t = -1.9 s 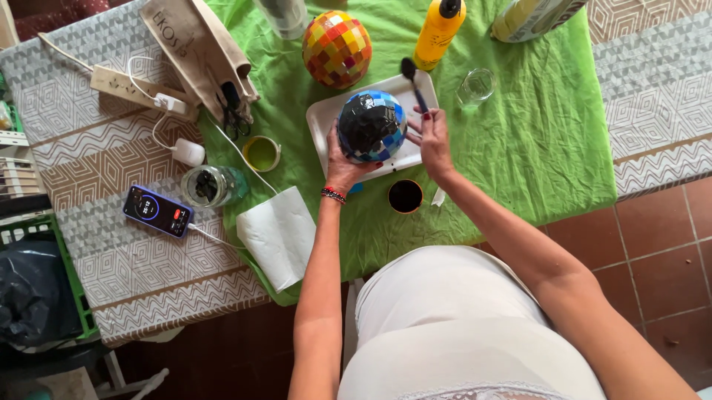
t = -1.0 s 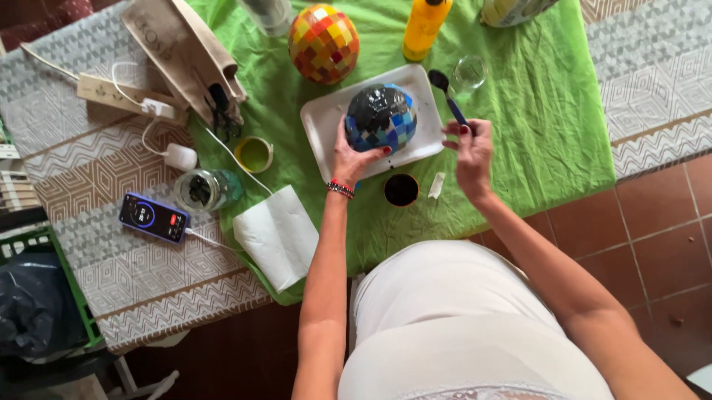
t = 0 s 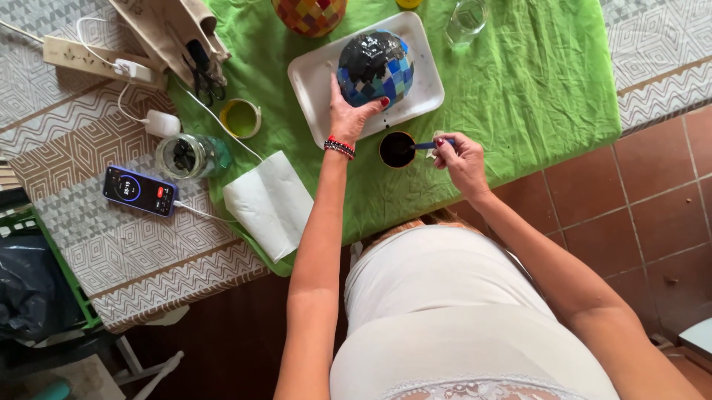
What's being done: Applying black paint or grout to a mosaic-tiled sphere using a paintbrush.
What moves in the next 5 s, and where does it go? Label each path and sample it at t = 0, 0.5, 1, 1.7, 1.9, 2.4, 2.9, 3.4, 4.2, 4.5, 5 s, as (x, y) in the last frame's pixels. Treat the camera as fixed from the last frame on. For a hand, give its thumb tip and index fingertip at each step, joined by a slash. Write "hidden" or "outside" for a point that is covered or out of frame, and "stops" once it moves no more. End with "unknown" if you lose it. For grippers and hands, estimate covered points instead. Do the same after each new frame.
blue-handled spoon: (426, 146) (435, 137) (432, 90) (412, 67) (408, 69) (400, 73) (396, 81) (394, 89) (391, 96) (386, 106) (386, 108)
left hand: (385, 104)/(345, 70) (388, 105)/(325, 74) (374, 103)/(317, 86) (350, 112)/(334, 92) (354, 117)/(333, 95) (353, 120)/(338, 94) (347, 116)/(334, 91) (354, 114)/(340, 101) (353, 110)/(338, 100) stops
right hand: (438, 144)/(433, 138) (459, 124)/(449, 129) (466, 74)/(456, 78) (440, 59)/(431, 59) (435, 63)/(427, 61) (428, 67)/(419, 67) (421, 78)/(413, 76) (416, 92)/(406, 88) (410, 105)/(401, 97) (401, 117)/(392, 109) (402, 121)/(393, 112)

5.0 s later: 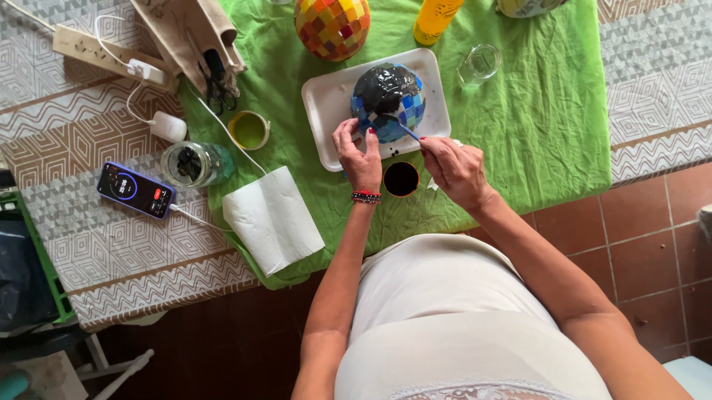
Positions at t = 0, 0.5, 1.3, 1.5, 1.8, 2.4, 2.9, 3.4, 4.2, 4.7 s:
blue-handled spoon: (412, 133) (423, 128) (443, 112) (426, 122) (442, 113) stops
right hand: (426, 147)/(418, 138) (439, 135)/(434, 130) (470, 115)/(461, 113) (450, 123)/(442, 122) (473, 112)/(464, 111) (476, 111)/(466, 109) (461, 118)/(456, 113) (462, 120)/(455, 114) (462, 122)/(452, 119) (465, 119)/(457, 115)

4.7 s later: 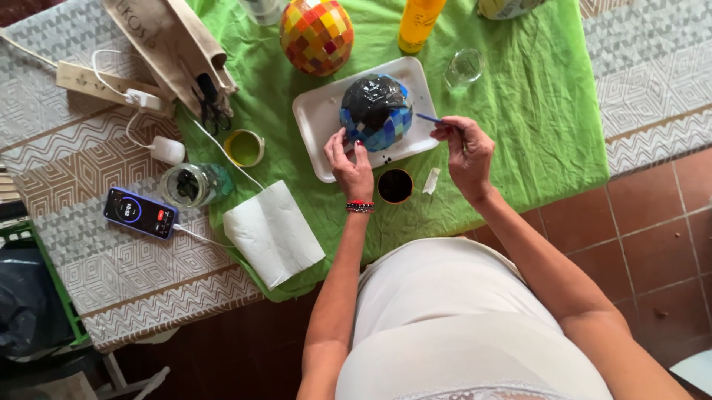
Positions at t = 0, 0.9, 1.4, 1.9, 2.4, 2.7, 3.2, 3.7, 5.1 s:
right hand: (449, 123)/(441, 120) (449, 132)/(440, 129) (448, 131)/(438, 128) (451, 130)/(442, 129) (451, 128)/(445, 125) (454, 126)/(446, 124) (468, 121)/(460, 117) (464, 117)/(456, 114) (464, 107)/(456, 104)

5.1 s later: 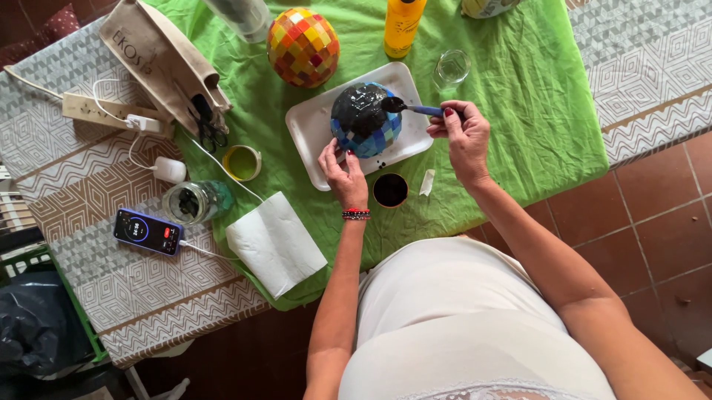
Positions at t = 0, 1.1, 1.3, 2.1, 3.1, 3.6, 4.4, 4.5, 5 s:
blue-handled spoon: (423, 110) (421, 103) (412, 108) (418, 119) (392, 122) (389, 118) (384, 114) (383, 114) (376, 105)
right hand: (452, 108)/(444, 105) (449, 98)/(441, 95) (437, 104)/(431, 101) (448, 119)/(441, 115) (412, 128)/(396, 120) (413, 124)/(399, 118) (406, 121)/(392, 113) (405, 120)/(391, 111) (401, 111)/(385, 104)

